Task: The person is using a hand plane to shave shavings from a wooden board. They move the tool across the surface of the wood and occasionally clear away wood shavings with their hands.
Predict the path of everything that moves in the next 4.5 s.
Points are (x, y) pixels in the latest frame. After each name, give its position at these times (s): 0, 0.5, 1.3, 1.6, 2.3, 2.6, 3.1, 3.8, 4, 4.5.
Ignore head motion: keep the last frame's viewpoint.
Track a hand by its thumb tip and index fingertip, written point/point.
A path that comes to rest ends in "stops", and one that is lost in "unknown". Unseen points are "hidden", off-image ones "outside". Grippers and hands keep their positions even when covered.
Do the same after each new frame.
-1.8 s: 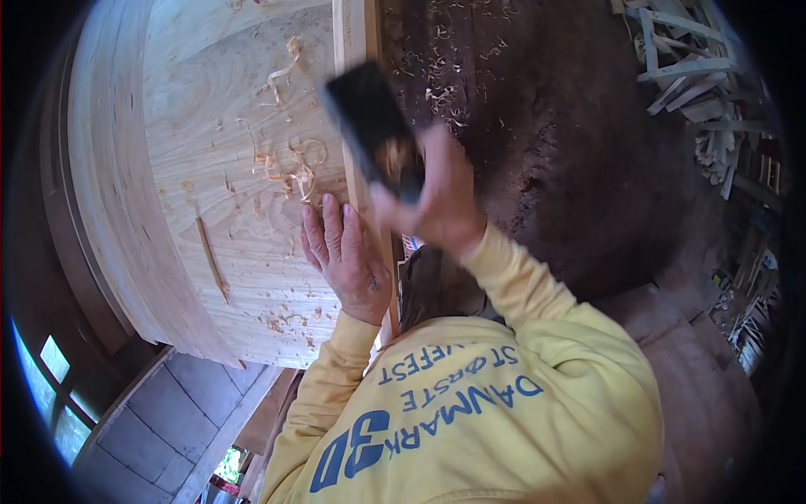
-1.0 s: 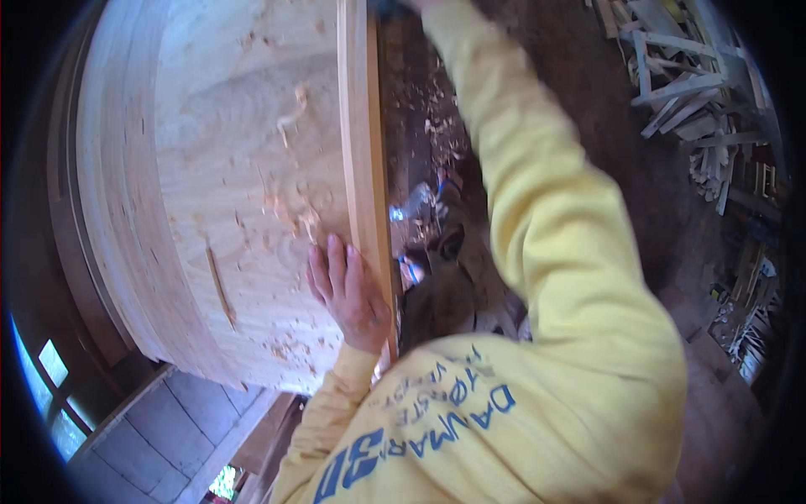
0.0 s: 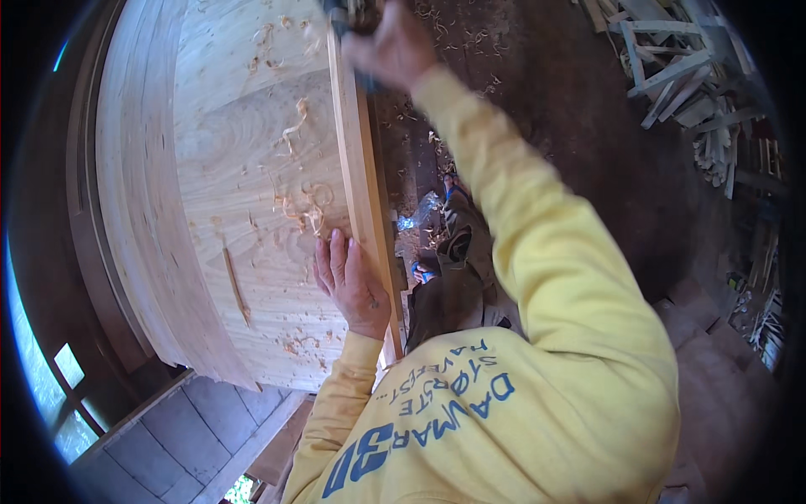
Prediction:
dark wooden hand plane: (353, 19) (368, 41) (366, 86) (361, 195) (349, 46) outside outside outside (347, 49) outside
right hand: (342, 39)/(375, 14) (340, 9)/outside (357, 103)/(397, 77) (368, 234)/(393, 195) (351, 67)/(382, 32) (345, 8)/outside outside outside (351, 86)/(378, 46) outside

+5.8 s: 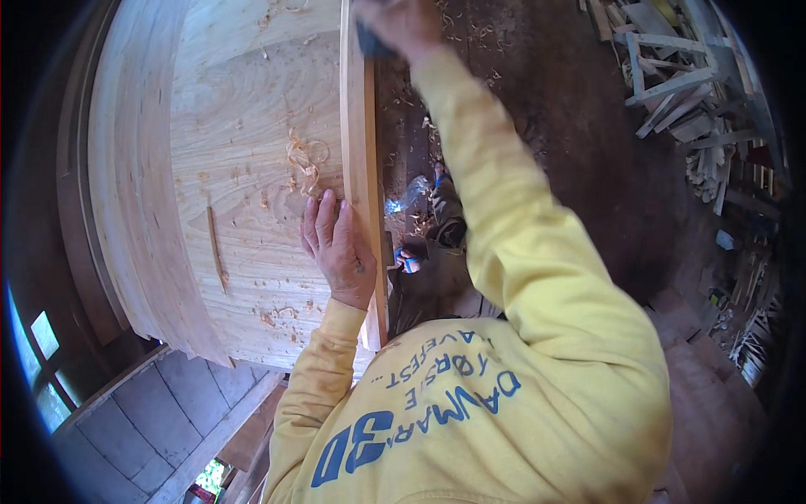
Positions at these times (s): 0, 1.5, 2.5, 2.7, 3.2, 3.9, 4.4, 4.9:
dark wooden hand plane: (371, 25) (366, 202) (372, 178) (361, 128) (364, 138) (449, 37) (377, 193) (406, 297)
thin wooden stick: (215, 248) (215, 248) (215, 248) (215, 248) (215, 248) (215, 248) (217, 242) (333, 251)
left hand: (350, 223)/(350, 199) (358, 266)/(346, 241) (355, 256)/(342, 232) (356, 264)/(342, 239) (362, 269)/(348, 245) (327, 267)/(305, 246) (225, 245)/(221, 240) (370, 256)/(374, 248)
right hand: outside (369, 242)/(393, 197) (372, 215)/(402, 178) (361, 165)/(376, 128) (369, 181)/(378, 144) (451, 41)/(441, 35) (419, 224)/(403, 130) (417, 309)/(379, 221)

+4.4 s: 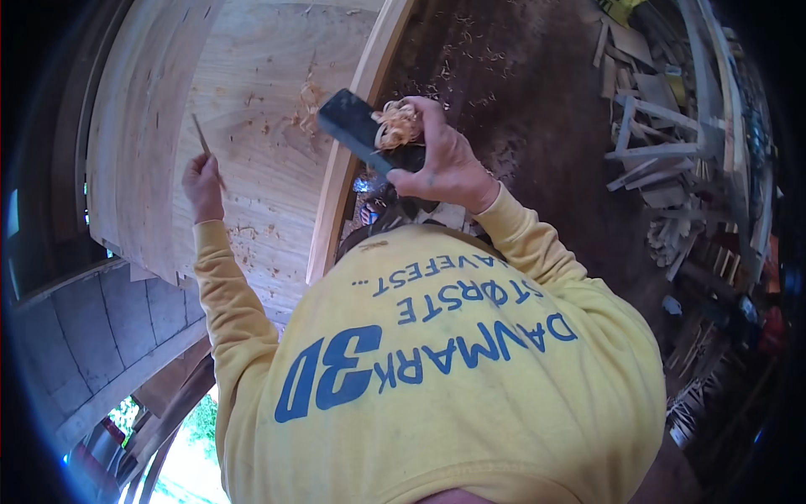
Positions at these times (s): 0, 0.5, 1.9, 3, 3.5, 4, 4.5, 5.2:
dark wooden hand plane: (370, 136) (365, 224) (415, 219) (416, 228) (406, 205) (413, 212) (455, 197) (471, 185)
thin wooden stick: (208, 151) (329, 154) (398, 179) (419, 185) (389, 144) (427, 206) (415, 187) (398, 164)
left hand: (214, 156)/(211, 151) (353, 171)/(359, 165) (426, 198)/(417, 191) (429, 203)/(412, 197) (395, 153)/(386, 170) (416, 206)/(414, 202) (423, 205)/(418, 181) (417, 178)/(418, 164)
right hand: (394, 171)/(408, 97) (370, 242)/(367, 151) (414, 237)/(443, 161) (406, 248)/(436, 168) (415, 238)/(455, 152) (416, 236)/(451, 162) (480, 198)/(450, 194) (505, 184)/(461, 177)

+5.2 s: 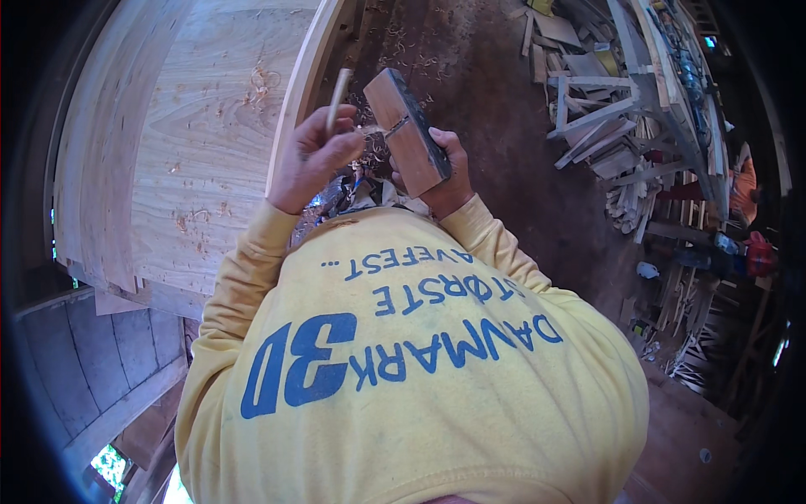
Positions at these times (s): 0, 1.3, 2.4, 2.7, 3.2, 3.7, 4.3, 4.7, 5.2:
dark wooden hand plane: (407, 131) (396, 139) (383, 138) (376, 138) (385, 129) (386, 155) (374, 160) (375, 162) (370, 122)
thin wooden stick: (334, 113) (350, 122) (364, 136) (362, 134) (310, 105) (288, 131) (286, 143) (285, 141) (281, 121)
left hand: (353, 124)/(353, 113) (372, 128)/(371, 140) (354, 142)/(357, 138) (345, 141)/(350, 135) (326, 113)/(325, 119) (303, 154)/(281, 136) (277, 162)/(273, 138) (277, 162)/(272, 136) (281, 131)/(272, 117)
right hand: (438, 122)/(396, 128) (421, 132)/(386, 135) (408, 131)/(380, 137) (401, 130)/(371, 138) (404, 126)/(378, 124) (404, 166)/(392, 161) (394, 163)/(382, 168) (398, 161)/(383, 172) (377, 128)/(376, 131)

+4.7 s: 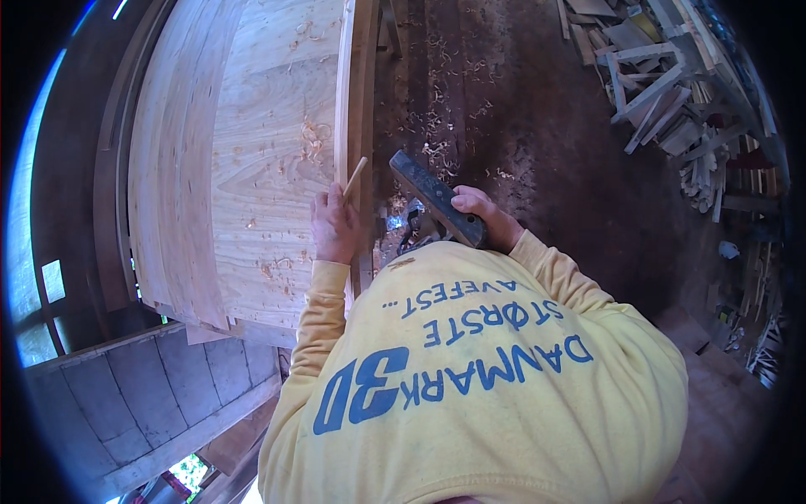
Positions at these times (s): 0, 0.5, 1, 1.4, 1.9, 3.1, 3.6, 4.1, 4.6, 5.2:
dark wooden hand plane: (437, 198) (427, 154) (367, 161) (368, 99) (372, 110) (365, 84) outside outside (367, 36) (364, 29)
thin wooden stick: (350, 184) (343, 166) (333, 210) (350, 197) (376, 245) (376, 252) (374, 222) (372, 161) (373, 143) (373, 141)
left hand: (347, 204)/(337, 181) (344, 175)/(333, 163) (333, 211)/(323, 195) (342, 210)/(340, 194) (372, 231)/(349, 204) (372, 242)/(346, 210) (372, 211)/(344, 176) (370, 153)/(346, 118) (370, 138)/(346, 105) (372, 137)/(344, 107)
right hand: (458, 195)/(447, 204) (435, 161)/(436, 161) (366, 193)/(389, 157) (365, 133)/(390, 101) (366, 138)/(393, 113) (362, 102)/(386, 81) (367, 6)/(395, 2) outside (366, 53)/(389, 35) (361, 42)/(382, 26)

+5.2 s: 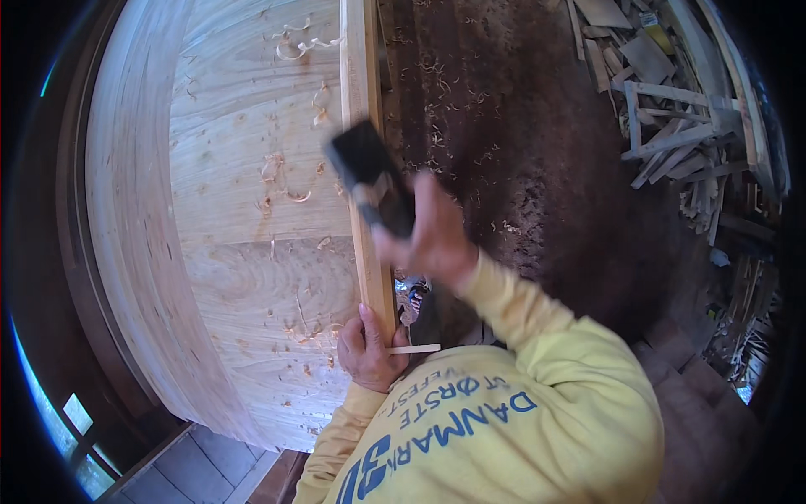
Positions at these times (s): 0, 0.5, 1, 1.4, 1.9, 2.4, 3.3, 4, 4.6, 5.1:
dark wooden hand plane: (374, 180) (386, 29) (380, 35) (382, 238) (381, 5) (372, 110) (391, 23) (394, 32) (398, 50) (364, 122)
right hand: (372, 209)/(403, 172) (365, 52)/(401, 37) (366, 15)/(397, 16) (385, 262)/(406, 212) outside (363, 149)/(399, 113) outside outside (373, 33)/(412, 16) (368, 146)/(398, 109)

